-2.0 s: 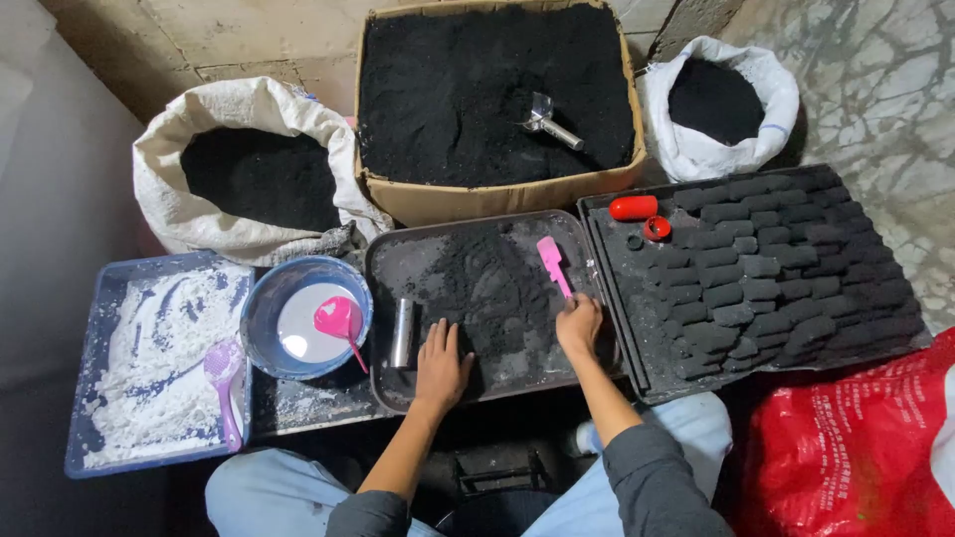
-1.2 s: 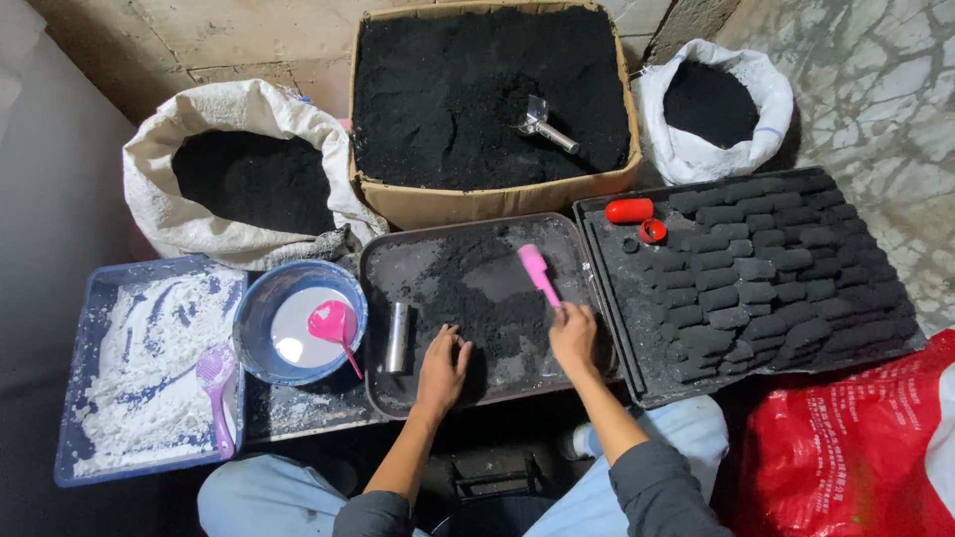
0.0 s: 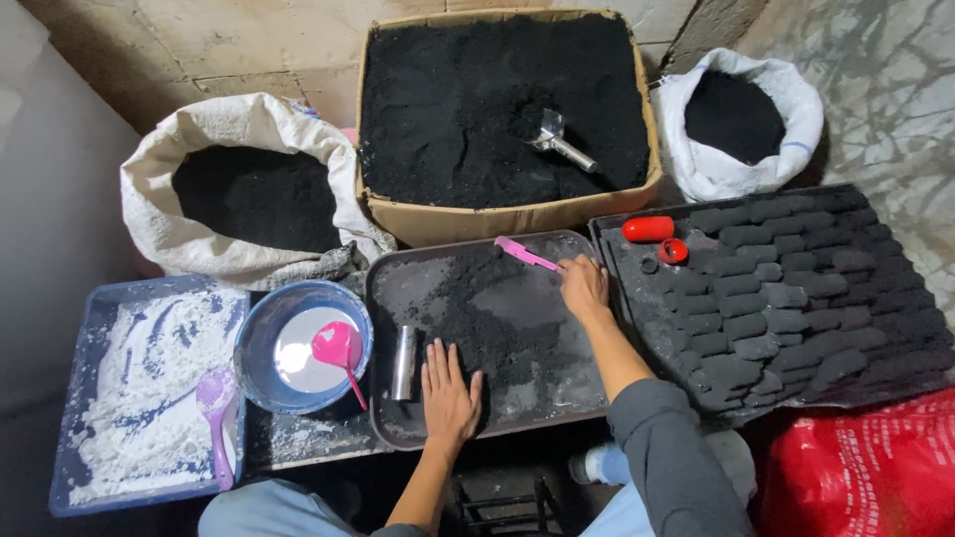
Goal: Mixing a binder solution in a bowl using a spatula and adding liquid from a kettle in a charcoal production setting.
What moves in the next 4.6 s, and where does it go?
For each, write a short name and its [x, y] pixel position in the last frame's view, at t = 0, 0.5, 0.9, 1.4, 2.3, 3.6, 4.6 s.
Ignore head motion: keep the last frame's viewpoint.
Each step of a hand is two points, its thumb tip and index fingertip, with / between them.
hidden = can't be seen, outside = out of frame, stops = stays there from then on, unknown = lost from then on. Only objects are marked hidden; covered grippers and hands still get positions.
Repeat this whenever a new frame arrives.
pink spatula: [531, 257] [492, 283] [521, 294] [548, 273] stops
left hand: [481, 374]/[453, 347] [476, 373]/[452, 349] [475, 373]/[451, 346] [470, 371]/[451, 346] [466, 370]/[450, 345] [454, 366]/[441, 343] [443, 356]/[446, 334]
right hand: [564, 274]/[559, 265] [525, 286]/[525, 289] [551, 310]/[547, 306] [468, 321]/[463, 305] [454, 274]/[458, 255] [477, 363]/[475, 356] [472, 351]/[469, 342]

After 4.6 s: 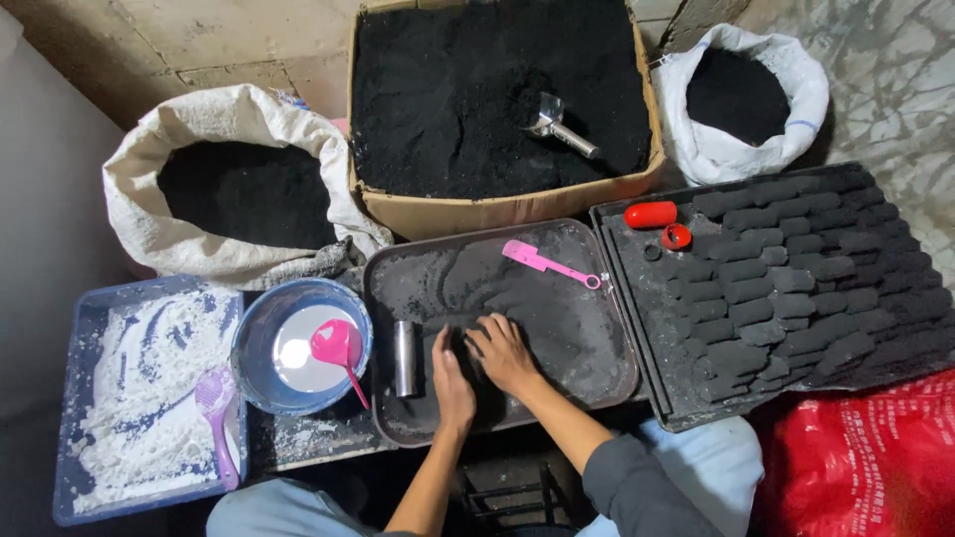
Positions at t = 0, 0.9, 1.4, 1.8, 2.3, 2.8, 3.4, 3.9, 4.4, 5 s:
metal scoop: [557, 125] [557, 125] [557, 125] [549, 119] [546, 121] [540, 109] [527, 101] [532, 84] [533, 103] [534, 193]
left hand: [443, 351]/[445, 327] [474, 340]/[478, 318] [498, 353]/[496, 324] [500, 352]/[492, 318] [498, 349]/[490, 318] [495, 349]/[488, 317] [495, 348]/[488, 318] [495, 348]/[489, 318] [485, 338]/[482, 311] [516, 180]/[517, 173]
right hand: [472, 344]/[469, 334] [493, 346]/[484, 315] [598, 163]/[614, 150] [570, 124]/[563, 145] [555, 125]/[549, 150] [547, 117]/[546, 150] [536, 114]/[530, 134] [544, 97]/[536, 126] [548, 116]/[539, 142] [551, 209]/[549, 231]

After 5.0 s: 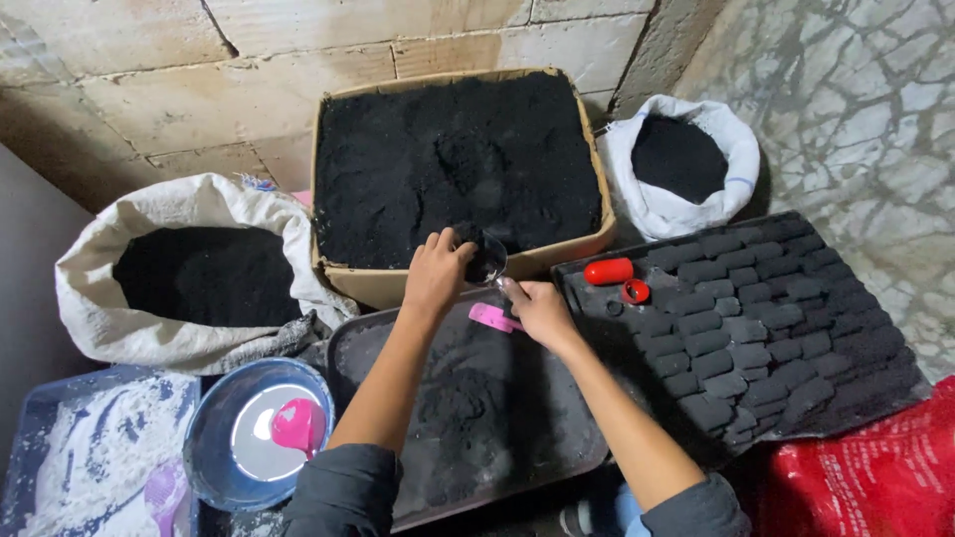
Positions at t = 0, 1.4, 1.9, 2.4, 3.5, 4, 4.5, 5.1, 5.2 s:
metal scoop: [489, 268] [502, 349] [497, 398] [508, 384] [504, 178] [486, 175] [479, 165] [522, 233] [521, 277]
left hand: [471, 257]/[472, 250] [410, 373]/[423, 358] [418, 399]/[433, 376] [423, 395]/[431, 373] [444, 406]/[441, 380] stops
right hand: [505, 284]/[506, 304] [528, 368]/[524, 380] [526, 437]/[526, 419] [537, 420]/[534, 401] [513, 199]/[515, 199] [492, 198]/[484, 207] [482, 186]/[476, 196] [541, 265]/[538, 258] [549, 314]/[544, 306]

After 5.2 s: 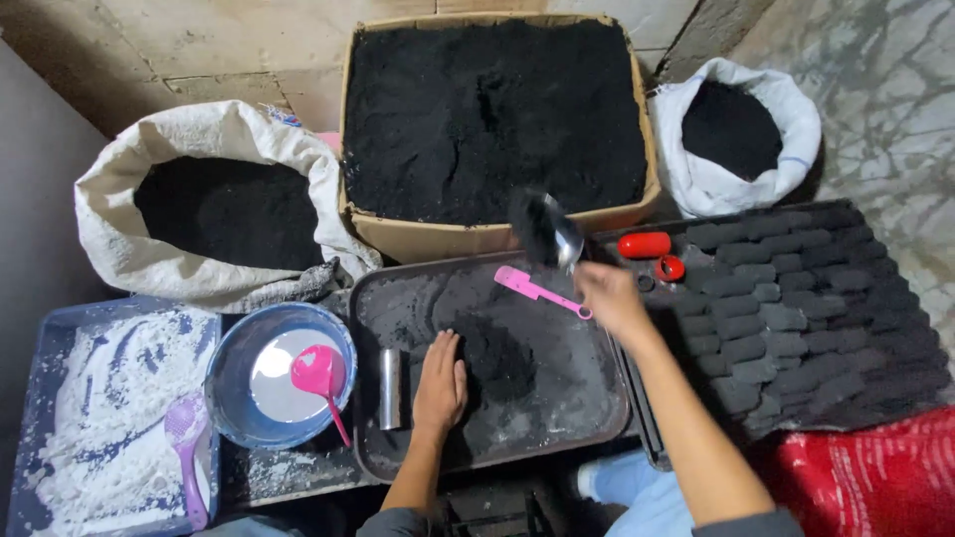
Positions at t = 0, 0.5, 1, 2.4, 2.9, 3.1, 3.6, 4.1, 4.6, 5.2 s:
metal scoop: [558, 239] [521, 358] [552, 291] [470, 118] [473, 99] [488, 128] [524, 343] [537, 326] [572, 141] [537, 131]
left hand: [460, 361]/[456, 335] [465, 373]/[460, 340] [490, 382]/[482, 339] [480, 372]/[478, 337] [479, 372]/[477, 337] [477, 371]/[476, 336] [466, 371]/[452, 336] [462, 374]/[451, 337] [480, 377]/[473, 339] [478, 375]/[472, 339]
right hand: [584, 280]/[577, 271] [545, 394]/[546, 377] [568, 331]/[573, 321] [483, 132]/[488, 153] [493, 127]/[492, 126] [513, 156]/[511, 155] [549, 372]/[551, 355] [565, 367]/[562, 349] [579, 170]/[580, 173] [543, 160]/[548, 162]

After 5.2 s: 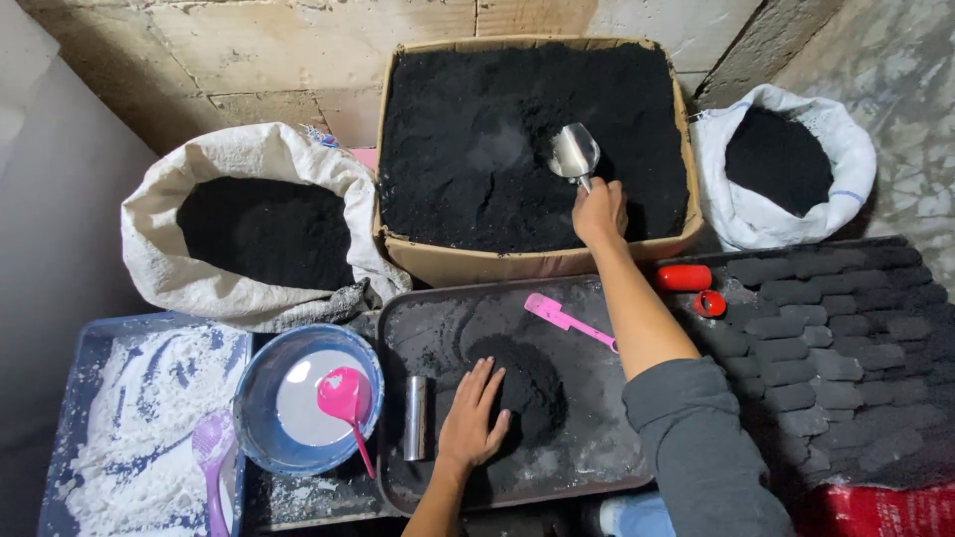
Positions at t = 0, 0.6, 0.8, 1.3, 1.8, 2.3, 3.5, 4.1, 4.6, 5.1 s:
pink spatula: [570, 321] [570, 321] [570, 321] [570, 321] [570, 321] [570, 321] [570, 321] [579, 314] [507, 296] [444, 330]
steel cylinder tube: [415, 418] [415, 418] [415, 418] [415, 418] [415, 418] [415, 418] [663, 337] [681, 361] stops
left hand: [508, 409]/[503, 370] [509, 408]/[503, 369] [501, 402]/[502, 368] [481, 453]/[482, 419] [504, 431]/[510, 396] [500, 433]/[498, 399] [469, 457]/[469, 423] [456, 474]/[456, 439] [449, 464]/[445, 435] [415, 473]/[413, 451]
right hand: [582, 189]/[586, 190] [580, 241]/[584, 225] [524, 391]/[527, 364] [506, 443]/[508, 409] [517, 423]/[515, 399] [519, 419]/[516, 400] [654, 351]/[668, 342] [598, 337]/[598, 327] [536, 302]/[529, 294] [478, 318]/[463, 319]

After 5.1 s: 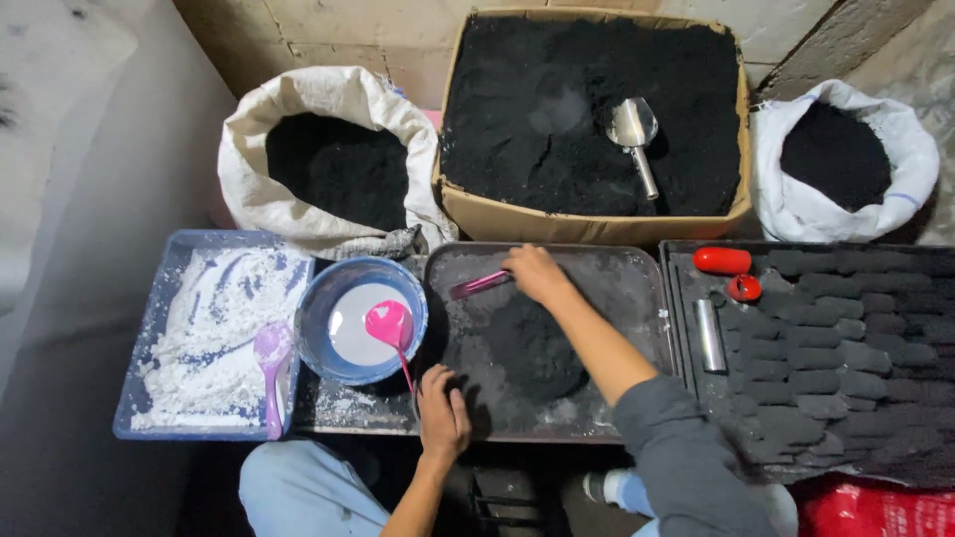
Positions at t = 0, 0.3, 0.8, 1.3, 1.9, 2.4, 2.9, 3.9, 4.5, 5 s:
pink spatula: [485, 282] [483, 325] [536, 431] [543, 436] [480, 414] [494, 371] [487, 403] [593, 334] [593, 333] [595, 349]
left hand: [452, 392]/[452, 374] [448, 383]/[440, 359] [461, 367]/[468, 348] [461, 386]/[466, 368] [444, 389]/[448, 366] [446, 388]/[442, 359] [448, 386]/[445, 358] [509, 344]/[498, 322] [509, 350]/[506, 333] [496, 384]/[490, 356]
right hand: [519, 272]/[505, 272] [514, 300]/[495, 303] [566, 429]/[565, 435] [562, 437]/[559, 444] [496, 430]/[498, 432] [502, 399]/[502, 400] [509, 418]/[512, 416] [608, 359]/[607, 354] [612, 355]/[614, 347] [465, 338]/[465, 326]

